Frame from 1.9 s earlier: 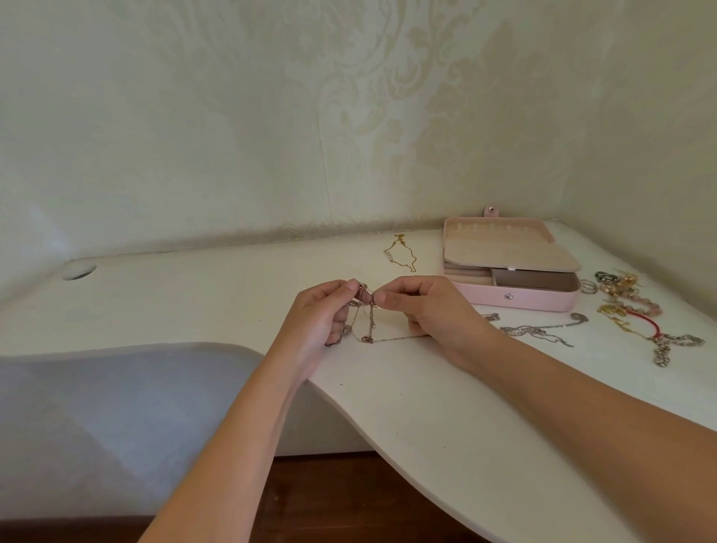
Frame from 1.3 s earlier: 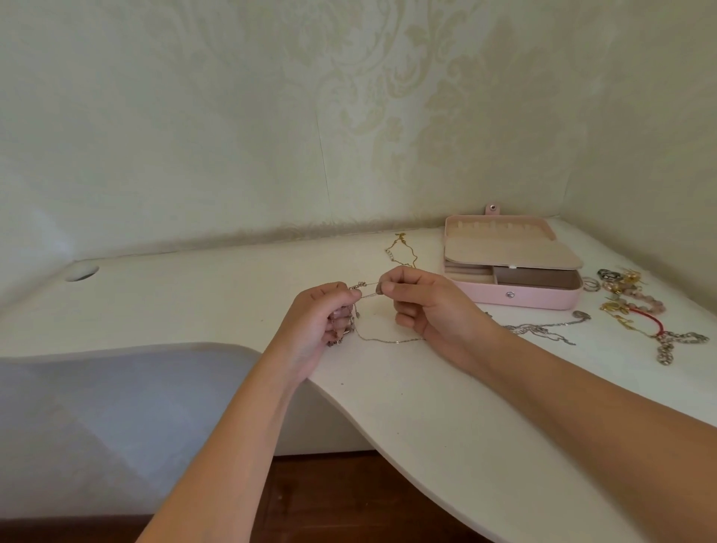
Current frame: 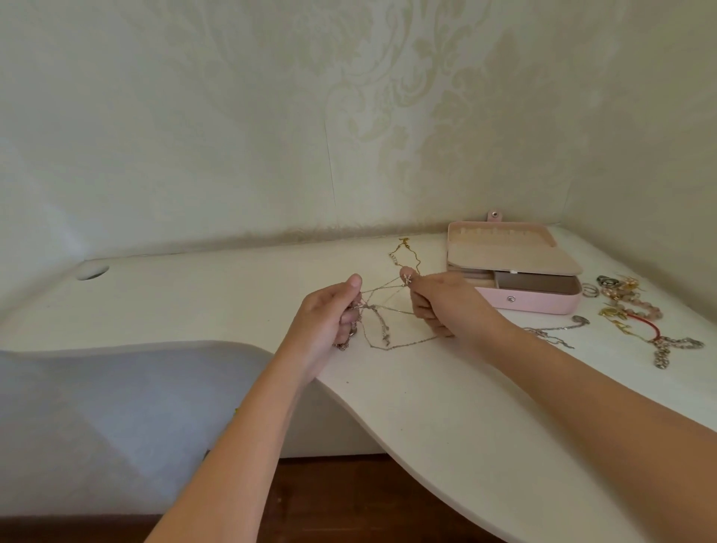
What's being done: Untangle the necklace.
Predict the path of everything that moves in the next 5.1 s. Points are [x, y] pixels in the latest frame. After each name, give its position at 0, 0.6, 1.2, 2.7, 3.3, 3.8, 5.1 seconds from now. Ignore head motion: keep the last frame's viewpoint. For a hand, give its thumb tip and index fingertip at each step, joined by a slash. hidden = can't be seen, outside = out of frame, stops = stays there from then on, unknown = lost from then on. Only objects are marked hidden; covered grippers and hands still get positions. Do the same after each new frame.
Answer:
left hand: [360, 276]/[351, 309] [365, 289]/[366, 296] [368, 285]/[365, 308] [369, 285]/[376, 307] [372, 289]/[382, 305] [376, 289]/[387, 303] [379, 294]/[380, 316]
right hand: [400, 267]/[428, 302] [398, 276]/[373, 304] [410, 253]/[368, 287] [415, 305]/[400, 299] [392, 303]/[397, 300] [394, 305]/[393, 305] [405, 258]/[428, 285]

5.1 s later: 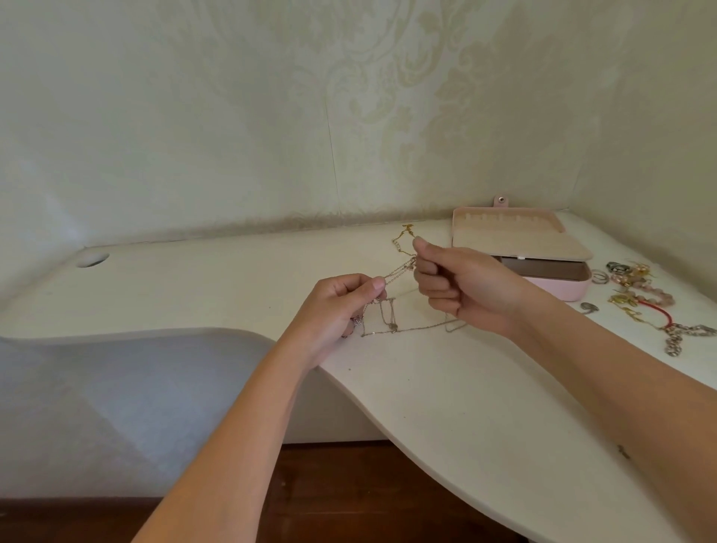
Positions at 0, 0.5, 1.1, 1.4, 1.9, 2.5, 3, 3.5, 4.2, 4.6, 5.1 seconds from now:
tangled thin chain necklace with pendants: [381, 302] [378, 306] [374, 308] [373, 305] [370, 307] [374, 305] [368, 309] [374, 309] [382, 303] [389, 305] [396, 293]
left hand: [382, 280]/[383, 302] [374, 274]/[374, 302] [374, 271]/[372, 299] [372, 268]/[372, 297] [367, 266]/[373, 288] [370, 265]/[368, 294] [370, 265]/[367, 293] [371, 264]/[369, 294] [385, 274]/[370, 305] [390, 289]/[387, 295] [389, 284]/[395, 293]
right hand: [409, 243]/[433, 270] [387, 303]/[385, 294] [385, 300]/[385, 297] [383, 294]/[383, 297] [382, 296]/[387, 300] [379, 296]/[379, 296] [366, 294]/[369, 294] [373, 288]/[377, 292] [384, 280]/[389, 286] [385, 290]/[395, 289] [397, 277]/[400, 280]

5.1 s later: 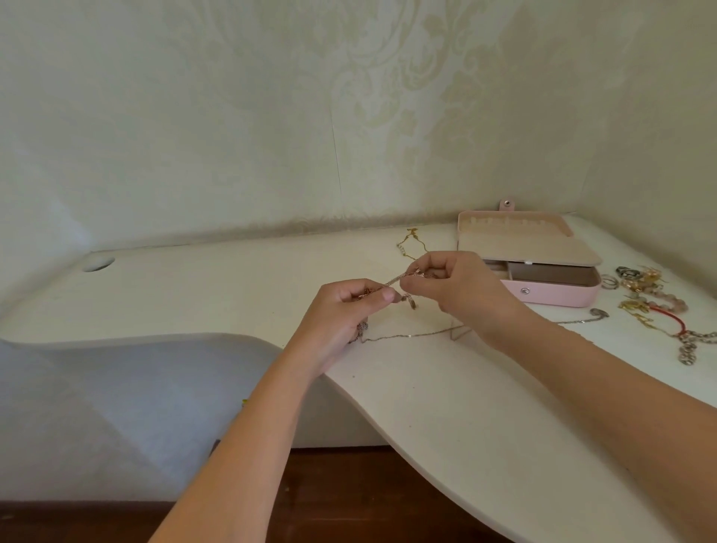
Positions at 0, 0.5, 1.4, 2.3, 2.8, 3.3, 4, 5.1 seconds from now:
tangled thin chain necklace with pendants: [401, 299] [402, 294] [388, 299] [396, 301] [390, 306] [402, 309] [381, 316] [380, 309]
left hand: [394, 289]/[400, 299] [398, 292]/[402, 288] [409, 330]/[405, 328] [407, 313]/[409, 309] [413, 314]/[410, 303] [410, 307]/[412, 308] [390, 295]/[390, 304] [387, 283]/[390, 294]
right hand: [402, 282]/[405, 285] [408, 277]/[406, 286] [420, 263]/[416, 268] [392, 275]/[400, 299] [387, 283]/[399, 309] [388, 276]/[418, 316] [397, 291]/[394, 285] [386, 286]/[391, 293]

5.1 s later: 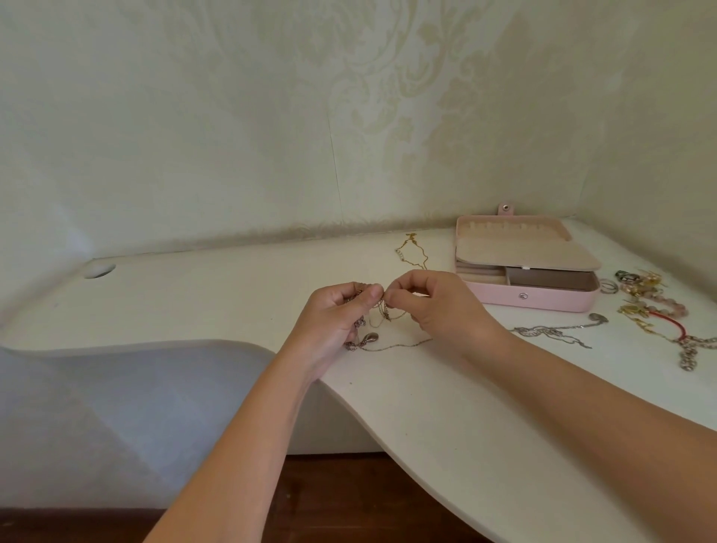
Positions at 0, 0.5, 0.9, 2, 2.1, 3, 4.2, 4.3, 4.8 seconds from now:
tangled thin chain necklace with pendants: [378, 315] [379, 313] [375, 314] [379, 311] [379, 307] [375, 304] [368, 305] stops
left hand: [384, 289]/[387, 300] [383, 300]/[383, 303] [377, 303]/[377, 302] [380, 303]/[379, 302] [376, 301]/[376, 301] [366, 278]/[362, 306] [359, 278]/[363, 299] stops
right hand: [383, 292]/[388, 299] [390, 295]/[393, 297] [388, 301]/[389, 303] [393, 285]/[408, 285] [397, 283]/[412, 279] [408, 276]/[406, 286] [386, 286]/[384, 292] [386, 294]/[384, 294] [393, 300]/[387, 305]

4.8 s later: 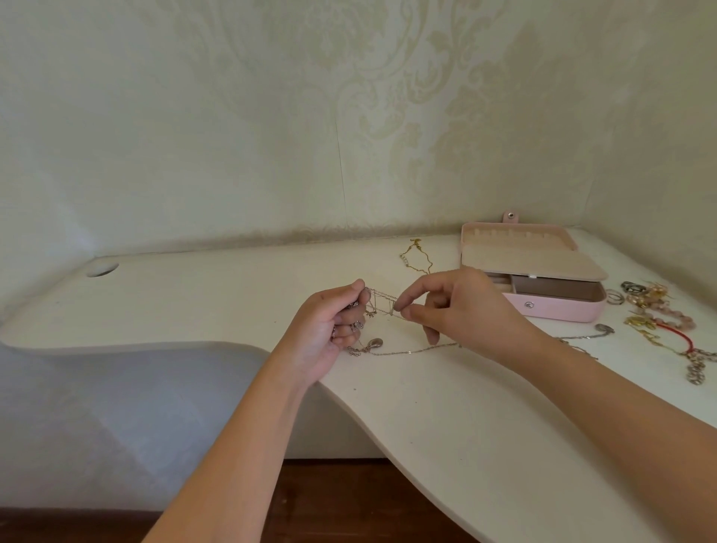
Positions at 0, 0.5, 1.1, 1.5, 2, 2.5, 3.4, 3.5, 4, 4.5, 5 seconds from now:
tangled thin chain necklace with pendants: [373, 309] [370, 311] [370, 309] [369, 305] [370, 301] [377, 302] [375, 289] [372, 294] [356, 300] [363, 286] [369, 280]
left hand: [363, 284]/[366, 304] [368, 284]/[372, 307] [362, 282]/[370, 305] [353, 279]/[361, 300] [347, 275]/[355, 293] [356, 279]/[356, 303] [354, 273]/[364, 284] [350, 272]/[356, 288] [332, 263]/[335, 288] [348, 270]/[356, 270] [344, 296]/[355, 263]
right hand: [399, 306]/[393, 311] [372, 304]/[389, 310] [384, 290]/[383, 293] [396, 294]/[394, 296] [417, 291]/[427, 296] [424, 294]/[436, 301] [420, 244]/[432, 295] [409, 251]/[428, 316] [415, 254]/[426, 333] [424, 256]/[440, 308] [478, 296]/[455, 251]

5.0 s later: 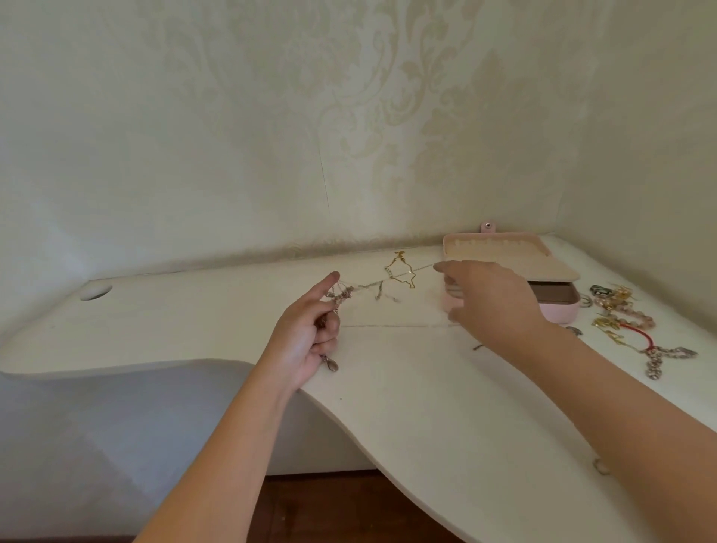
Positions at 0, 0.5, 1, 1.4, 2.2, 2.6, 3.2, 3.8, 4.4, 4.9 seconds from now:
tangled thin chain necklace with pendants: [353, 293] [363, 309] [366, 326] [371, 346] [376, 348] [390, 343] [374, 343] [378, 338] [377, 336] [377, 330]
left hand: [330, 310]/[340, 278] [329, 328]/[331, 275] [271, 315]/[281, 285] [275, 298]/[297, 289] [380, 339]/[381, 327] [388, 342]/[385, 350] [366, 323]/[375, 330] [376, 326]/[378, 322] [377, 318]/[376, 321] [365, 312]/[369, 321]
right hand: [455, 305]/[433, 263] [498, 375]/[458, 276] [544, 381]/[504, 285] [554, 443]/[500, 333] [374, 339]/[377, 344] [377, 322]/[377, 325] [380, 340]/[377, 334] [379, 329]/[374, 322] [379, 318]/[382, 317] [382, 310]/[375, 306]

